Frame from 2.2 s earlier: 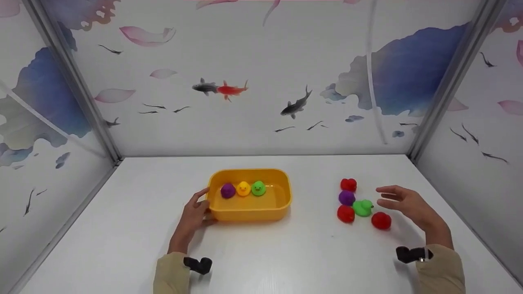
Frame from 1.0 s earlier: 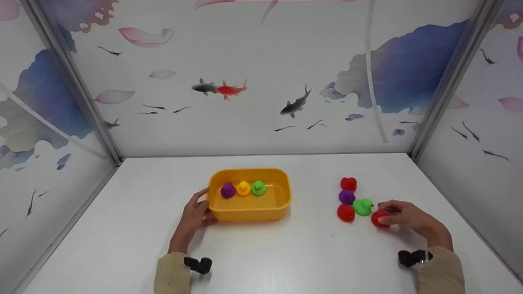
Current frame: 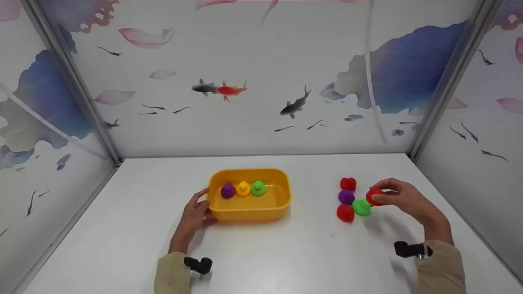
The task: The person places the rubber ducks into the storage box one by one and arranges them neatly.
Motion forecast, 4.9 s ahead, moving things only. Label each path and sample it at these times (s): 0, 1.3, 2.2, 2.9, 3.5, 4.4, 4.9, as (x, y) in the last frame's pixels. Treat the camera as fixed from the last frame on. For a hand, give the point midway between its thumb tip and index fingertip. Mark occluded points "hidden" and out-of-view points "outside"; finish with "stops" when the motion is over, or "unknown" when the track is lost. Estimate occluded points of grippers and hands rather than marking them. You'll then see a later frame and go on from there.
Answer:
red rubber duck: (375, 197) (330, 186) (293, 177) (279, 177) (275, 183) (274, 187) (274, 188)
right hand: (375, 193) (333, 182) (296, 173) (282, 175) (277, 180) (276, 184) (284, 177)

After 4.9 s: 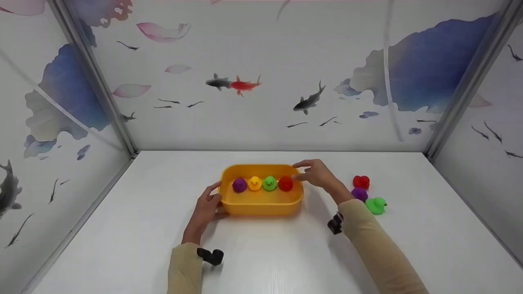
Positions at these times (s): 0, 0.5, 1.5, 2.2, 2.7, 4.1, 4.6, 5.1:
green rubber duck: (376, 206) (376, 206) (376, 206) (376, 206) (375, 206) (374, 185) (361, 182) (337, 177)
right hand: (296, 173) (328, 174) (390, 180) (382, 198) (380, 202) (378, 181) (362, 177) (340, 175)

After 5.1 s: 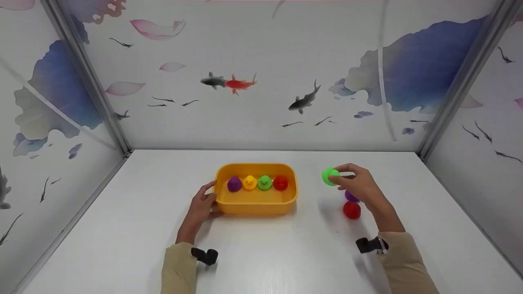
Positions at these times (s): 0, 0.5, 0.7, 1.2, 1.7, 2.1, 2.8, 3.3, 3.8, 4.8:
green rubber duck: (331, 176) (304, 178) (293, 178) (276, 179) (257, 185) (245, 188) (234, 196) stops
right hand: (334, 175) (308, 175) (296, 176) (277, 178) (259, 184) (246, 186) (235, 195) (231, 196) (243, 190) (304, 182)

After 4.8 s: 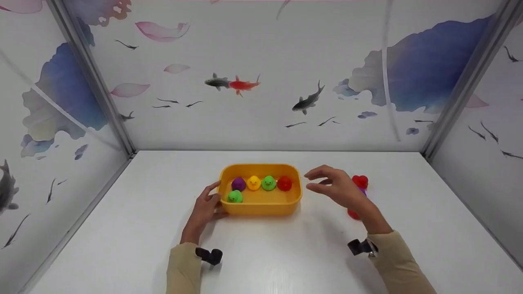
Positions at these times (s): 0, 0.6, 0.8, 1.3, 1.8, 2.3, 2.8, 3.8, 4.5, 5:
red rubber duck: (353, 213) (353, 213) (353, 213) (353, 213) (357, 210) (357, 210) (356, 201) (326, 186) (299, 181) (283, 182)
right hand: (309, 183) (351, 186) (358, 191) (365, 202) (362, 208) (361, 210) (359, 199) (330, 183) (303, 179) (285, 179)

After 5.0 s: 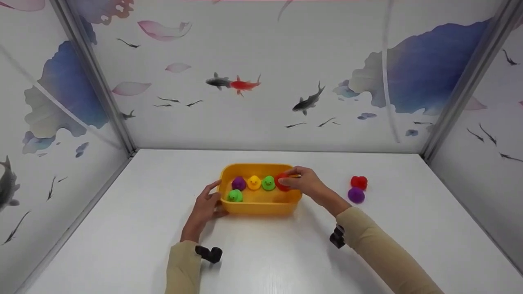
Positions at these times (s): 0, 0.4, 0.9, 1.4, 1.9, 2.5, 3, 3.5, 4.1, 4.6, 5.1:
red rubber duck: (283, 181) (274, 178) (263, 179) (255, 184) (253, 190) (251, 194) stops
right hand: (285, 178) (275, 176) (264, 177) (257, 183) (255, 188) (254, 192) (256, 189) (264, 189) (290, 183) (324, 171) (361, 167)

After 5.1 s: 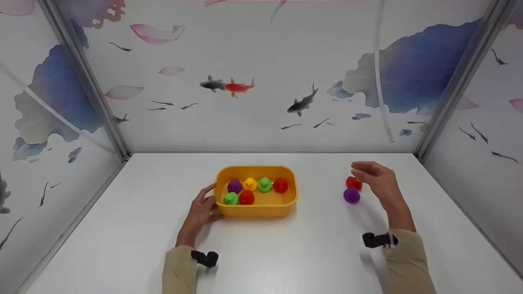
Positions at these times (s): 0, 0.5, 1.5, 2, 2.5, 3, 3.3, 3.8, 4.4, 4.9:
purple rubber duck: (351, 195) (351, 195) (351, 195) (351, 195) (347, 188) (334, 184) (327, 183) (312, 186) (297, 183) (282, 184)
right hand: (356, 168) (360, 180) (355, 191) (354, 192) (350, 185) (336, 182) (329, 181) (315, 183) (300, 183) (284, 182)

